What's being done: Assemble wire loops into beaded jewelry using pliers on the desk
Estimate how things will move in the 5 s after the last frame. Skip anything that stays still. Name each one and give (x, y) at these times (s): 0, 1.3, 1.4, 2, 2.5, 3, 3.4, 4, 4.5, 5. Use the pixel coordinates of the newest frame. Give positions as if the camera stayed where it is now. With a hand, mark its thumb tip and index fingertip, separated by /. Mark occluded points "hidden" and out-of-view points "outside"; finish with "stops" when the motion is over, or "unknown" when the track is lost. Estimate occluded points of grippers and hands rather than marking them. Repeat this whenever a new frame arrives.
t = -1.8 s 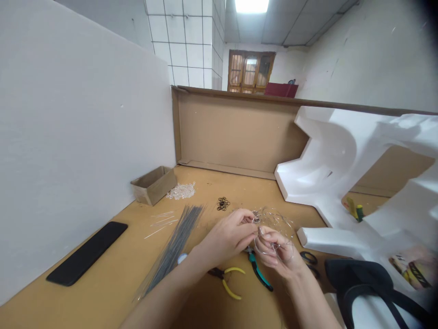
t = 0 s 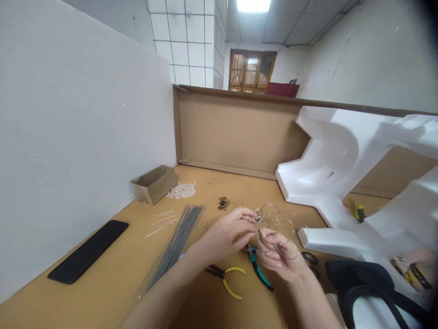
silver wire ring with petal loops: (271, 248) (264, 248) (264, 247) (264, 246) (264, 249) (262, 248) (263, 249) stops
left hand: (250, 233)/(258, 238) (260, 230)/(256, 230) (258, 227)/(256, 231) (258, 228)/(256, 224) (257, 228)/(254, 229) stops
right hand: (265, 239)/(273, 248) (269, 231)/(268, 231) (270, 229)/(271, 233) (273, 226)/(274, 230) (272, 226)/(270, 230) stops

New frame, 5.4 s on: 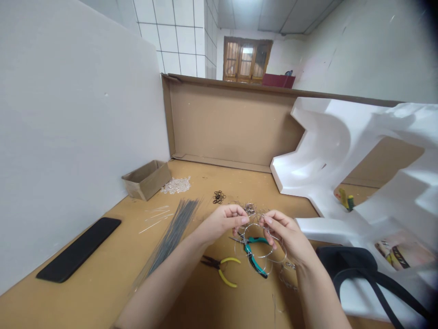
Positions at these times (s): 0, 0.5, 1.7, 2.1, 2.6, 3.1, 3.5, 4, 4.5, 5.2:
silver wire ring with petal loops: (258, 240) (258, 240) (250, 229) (252, 226) (252, 221) (244, 230) (250, 223) (253, 224) (251, 225) (245, 217)
left hand: (251, 220)/(247, 222) (251, 220)/(246, 222) (247, 211)/(244, 213) (248, 222)/(251, 204) (245, 217)/(249, 218) (242, 211)/(238, 211) (242, 206)/(247, 199) (261, 246)/(258, 198) (250, 243)/(255, 214) unknown
right hand: (265, 218)/(263, 225) (266, 217)/(263, 224) (264, 217)/(256, 207) (261, 218)/(253, 208) (254, 226)/(253, 206) (253, 222)/(242, 209) (262, 213)/(260, 206) (262, 215)/(259, 203) (247, 235)/(250, 202) (239, 234)/(253, 201)

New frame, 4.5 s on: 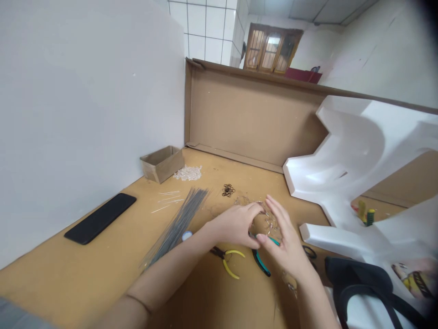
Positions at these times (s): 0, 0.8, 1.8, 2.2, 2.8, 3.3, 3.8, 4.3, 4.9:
silver wire ring with petal loops: (265, 224) (260, 215) (270, 213) (267, 219) (255, 234) (262, 234) (266, 231) (260, 225) (260, 218)
right hand: (260, 232)/(267, 200) (251, 231)/(269, 200) (274, 215)/(281, 196) (277, 210)/(260, 209) (273, 220)/(267, 215) (279, 219)/(278, 216) (287, 217)/(284, 211) (280, 217)/(279, 207) (260, 232)/(270, 201)

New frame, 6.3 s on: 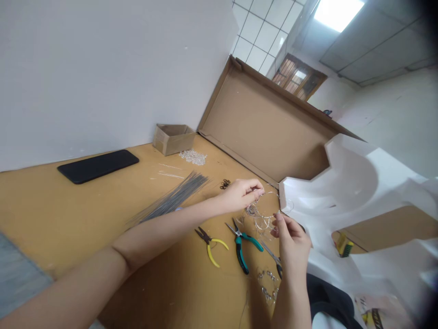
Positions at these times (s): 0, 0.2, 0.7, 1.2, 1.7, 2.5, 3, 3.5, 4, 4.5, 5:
silver wire ring with petal loops: (264, 214) (265, 216) (264, 218) (254, 223) (228, 218) (197, 256) (191, 263) stops
teal-handled pliers: (244, 243) (244, 243) (244, 243) (244, 243) (244, 243) (244, 243) (244, 243) (244, 243) (240, 241) (249, 233) (253, 218)
left hand: (264, 193)/(262, 197) (266, 193)/(262, 197) (265, 197)/(264, 200) (261, 199)/(258, 204) (227, 204)/(227, 209) (206, 229)/(205, 237) (205, 232)/(203, 237) (216, 234)/(215, 232) (207, 229)/(211, 233) (208, 226)/(210, 234) (232, 194)/(237, 202)
right hand: (278, 214)/(275, 216) (280, 215)/(277, 217) (283, 216)/(280, 217) (270, 217)/(268, 225) (250, 226)/(246, 236) (242, 274)/(236, 278) (232, 246)/(233, 248) (220, 231)/(221, 230) (240, 256)/(246, 232) (247, 240)/(247, 232) (249, 226)/(245, 213)

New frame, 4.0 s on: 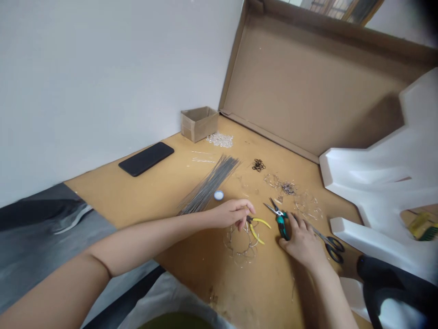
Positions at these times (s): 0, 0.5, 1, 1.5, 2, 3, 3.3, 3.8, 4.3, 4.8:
teal-handled pliers: (283, 222) (294, 215) (306, 201) (306, 211) (308, 207) (278, 221) stops
left hand: (250, 212)/(254, 215) (250, 209)/(254, 216) (278, 176)/(284, 185) (288, 177)/(292, 189) (285, 177)/(286, 181) (282, 207)/(291, 201) (279, 208)/(280, 206) (276, 207)/(285, 205) (274, 204)/(286, 199) (290, 202)/(290, 205)
right hand: (284, 236)/(289, 213) (293, 222)/(291, 213) (300, 210)/(292, 195) (301, 220)/(290, 202) (298, 216)/(293, 203) (291, 213)/(287, 207) (297, 213)/(293, 212) (296, 211)/(293, 210) (299, 207)/(296, 207) (306, 212)/(302, 212)

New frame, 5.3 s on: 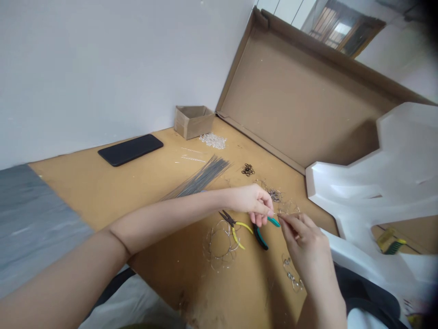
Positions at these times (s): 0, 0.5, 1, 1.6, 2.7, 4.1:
left hand: (275, 218)/(272, 218) (279, 213)/(276, 213) (282, 213)/(279, 214) (284, 217)/(277, 215) (287, 218)/(276, 218) (276, 204)/(271, 204)
right hand: (283, 219)/(277, 217) (287, 216)/(284, 215) (289, 218)/(285, 216) (286, 222)/(283, 221) (286, 221)/(278, 220) (263, 230)/(263, 215)

